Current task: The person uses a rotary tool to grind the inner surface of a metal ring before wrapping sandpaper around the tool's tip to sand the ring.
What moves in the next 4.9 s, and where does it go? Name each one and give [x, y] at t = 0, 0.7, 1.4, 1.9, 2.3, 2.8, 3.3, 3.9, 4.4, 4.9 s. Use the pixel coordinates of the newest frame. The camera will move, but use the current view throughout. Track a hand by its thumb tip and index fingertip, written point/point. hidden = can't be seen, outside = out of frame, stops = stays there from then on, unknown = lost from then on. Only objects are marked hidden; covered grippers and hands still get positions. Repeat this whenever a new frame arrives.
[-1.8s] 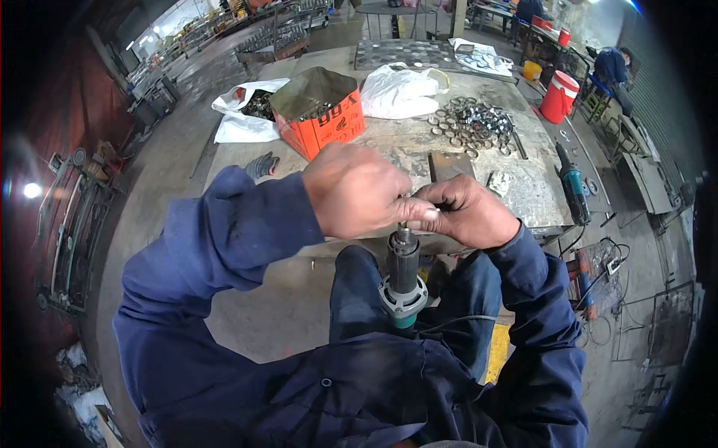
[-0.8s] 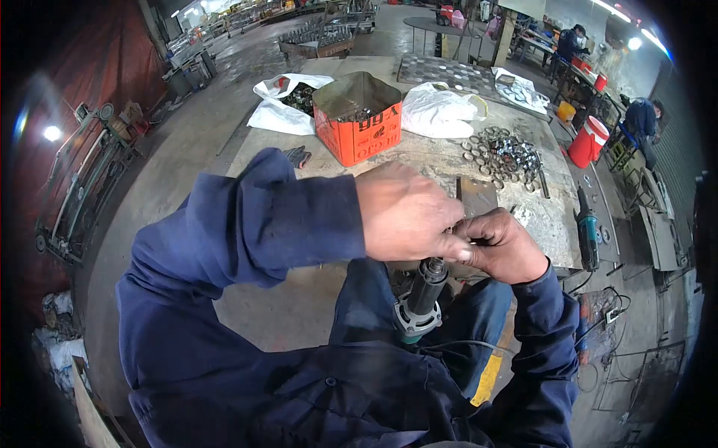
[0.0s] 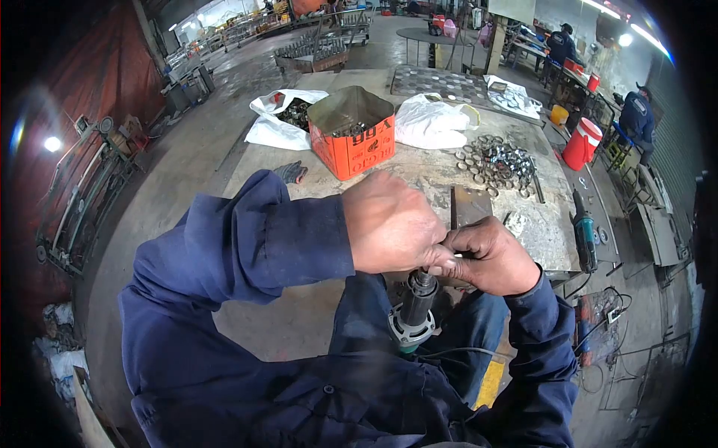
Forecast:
green and grey die grinder: [415, 310] [394, 318] [394, 317] [404, 313] [406, 306] [407, 306] [398, 305] [420, 309] [427, 311] [456, 304]
left hand: [424, 256]/[411, 234] [434, 271]/[420, 250] [439, 279]/[425, 251] [428, 265]/[411, 244] [435, 237]/[405, 228] [426, 240]/[409, 225] [418, 247]/[392, 223] [421, 256]/[402, 239] [417, 260]/[408, 243] [437, 263]/[433, 243]
right hand: [438, 271]/[442, 262] [432, 278]/[431, 265] [424, 278]/[423, 267] [429, 273]/[433, 263] [431, 252]/[431, 239] [423, 246]/[426, 236] [414, 247]/[414, 241] [423, 259]/[419, 250] [427, 266]/[426, 256] [478, 211]/[474, 196]

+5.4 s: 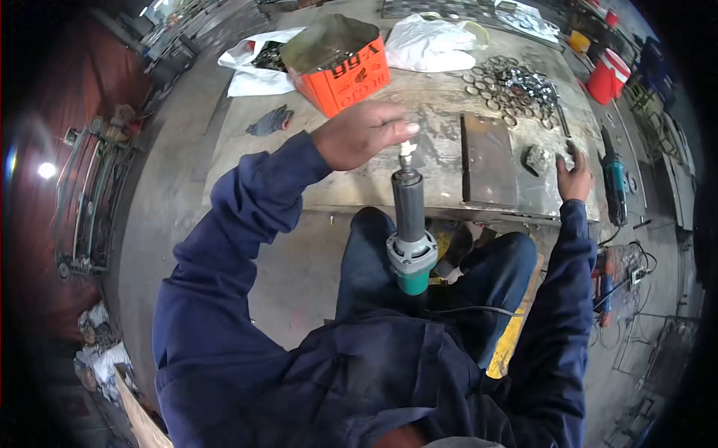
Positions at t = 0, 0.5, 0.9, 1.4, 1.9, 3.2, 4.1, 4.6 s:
green and grey die grinder: [411, 233] [400, 263] [380, 273] [380, 278] [434, 248] [592, 280] [573, 261] [561, 233]
roll of masking tape: [569, 157] [571, 178] stops
left hand: [413, 132]/[392, 137] [410, 170]/[394, 163] [378, 186]/[360, 168] [379, 204]/[362, 185] [411, 314]/[435, 274] [532, 342]/[547, 307] [536, 154]/[536, 147] [527, 176]/[526, 161]
right hand: [559, 157]/[569, 143] [406, 188]/[406, 178] [380, 194]/[378, 188] [394, 180]/[382, 179] [453, 179]/[452, 154] [642, 222]/[630, 209] [561, 263]/[570, 258] [552, 235]/[553, 239]

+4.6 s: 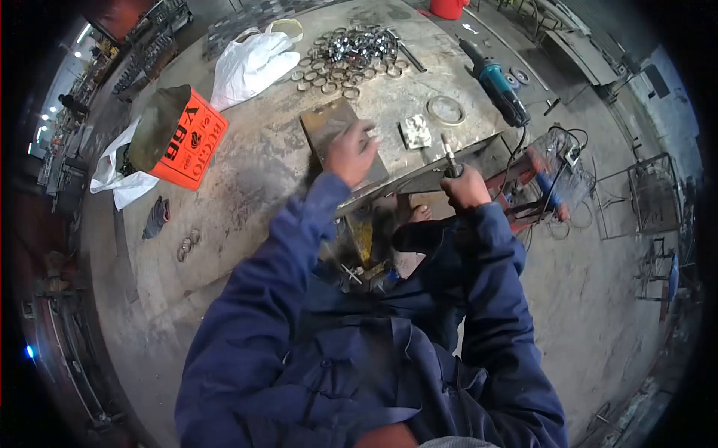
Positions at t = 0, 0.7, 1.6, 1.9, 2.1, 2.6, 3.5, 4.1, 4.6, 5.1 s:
green and grey die grinder: [454, 174] [430, 160] [436, 163] [453, 180] [441, 189] [420, 204] [395, 199] [387, 199] [383, 199] [378, 204]
small metal ring: [195, 235] [195, 235] [195, 235] [195, 235] [213, 212] [356, 175] [363, 170] [360, 173] [355, 176] [353, 173]
left hand: [379, 144]/[372, 128] [267, 277]/[265, 274] [207, 270]/[204, 269] [195, 251]/[194, 244] [214, 221]/[214, 217] [363, 171]/[354, 179] [370, 164]/[359, 174] [362, 171]/[359, 182] [358, 173]/[354, 183] [350, 177]/[352, 185]
right hand: [444, 182]/[449, 183] [421, 172]/[433, 172] [425, 169]/[431, 173] [441, 191]/[445, 191] [430, 199]/[437, 189] [412, 216]/[421, 205] [395, 212]/[403, 202] [388, 211]/[396, 201] [385, 213]/[392, 205] [382, 216]/[390, 206]

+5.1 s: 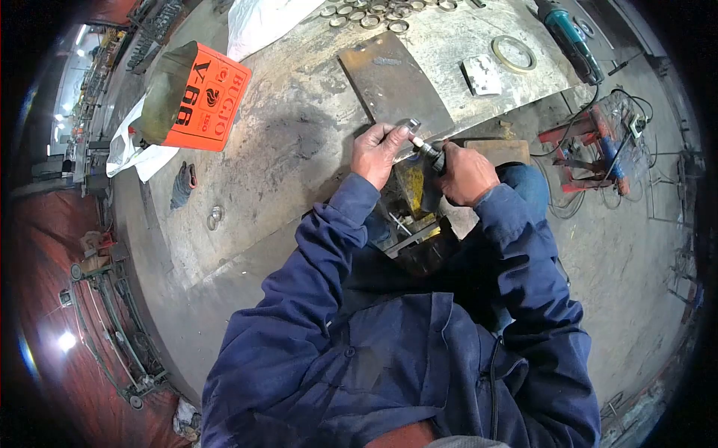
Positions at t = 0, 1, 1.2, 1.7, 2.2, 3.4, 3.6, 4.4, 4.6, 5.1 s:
green and grey die grinder: [440, 161] [461, 162] [455, 150] [444, 158] [445, 154] [442, 155] [447, 152] [480, 162] [481, 159] [462, 168]
left hand: [407, 129]/[409, 138] [423, 118]/[413, 129] [431, 118]/[419, 127] [418, 124]/[416, 132] [417, 125]/[413, 133] [415, 124]/[412, 133] [414, 122]/[409, 133] [405, 117]/[409, 118] [405, 120]/[404, 123] [413, 123]/[407, 130]
right hand: [445, 176]/[453, 164] [462, 182]/[470, 166] [455, 169]/[463, 152] [451, 174]/[455, 163] [452, 173]/[456, 161] [446, 173]/[454, 159] [449, 170]/[458, 157] [476, 183]/[485, 166] [475, 179]/[484, 162] [462, 187]/[471, 171]

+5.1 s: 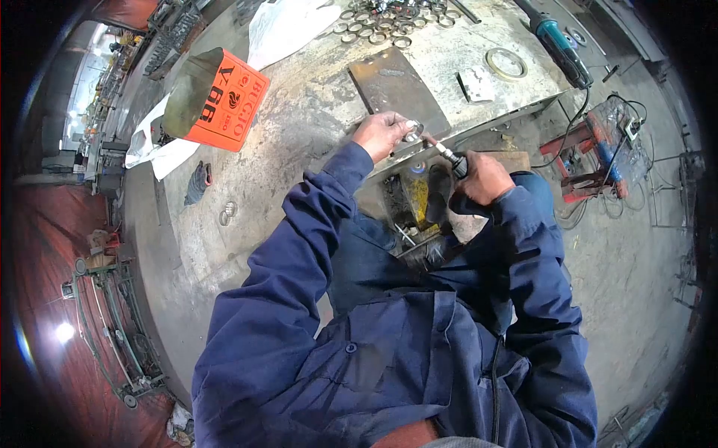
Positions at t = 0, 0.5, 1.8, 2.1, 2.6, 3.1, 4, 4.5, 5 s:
green and grey die grinder: [459, 166] [445, 156] [441, 158] [443, 150] [471, 163] [481, 163] [479, 160] [479, 165] [479, 167]
small metal ring: [413, 132] [415, 128] [414, 130] [412, 127] [410, 128] [351, 85] hidden hidden hidden
small metal ring: [230, 208] [230, 208] [230, 208] [230, 208] [230, 208] [230, 208] [232, 207] [391, 131] [410, 135]
left hand: [413, 125]/[409, 131] [410, 133]/[412, 137] [412, 126]/[413, 134] [413, 126]/[412, 133] [414, 115]/[409, 126] [352, 78]/[342, 89] [237, 215]/[234, 211] [388, 131]/[386, 134] [406, 129]/[399, 144]
right hand: [459, 183]/[467, 169] [447, 173]/[455, 160] [445, 174]/[451, 158] [446, 167]/[453, 152] [466, 182]/[477, 170] [472, 179]/[475, 163] [478, 177]/[477, 158] [472, 184]/[481, 165] [474, 184]/[484, 171]

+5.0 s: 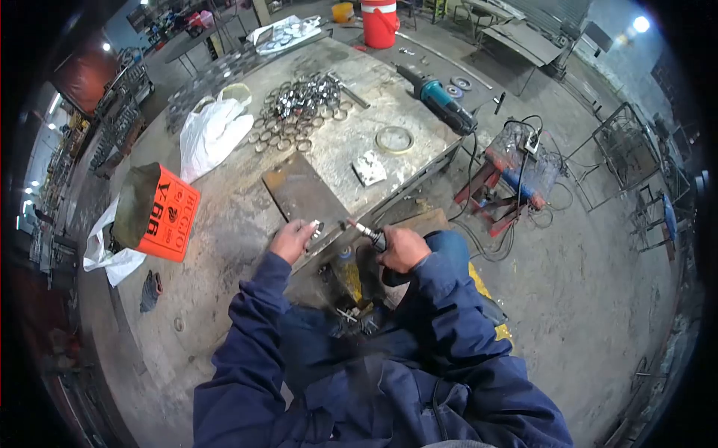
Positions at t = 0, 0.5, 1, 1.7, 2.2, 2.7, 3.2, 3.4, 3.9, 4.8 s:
green and grey die grinder: [381, 241] [382, 238] [362, 244] [347, 244] [348, 244] [349, 244] [349, 238] [348, 246] [362, 243] [345, 240]
right hand: [381, 257]/[387, 243] [380, 255]/[387, 241] [364, 257]/[371, 244] [358, 255]/[358, 247] [354, 255]/[357, 246] [355, 256]/[358, 243] [356, 251]/[359, 241] [354, 256]/[356, 245] [363, 261]/[367, 246] [351, 253]/[356, 242]

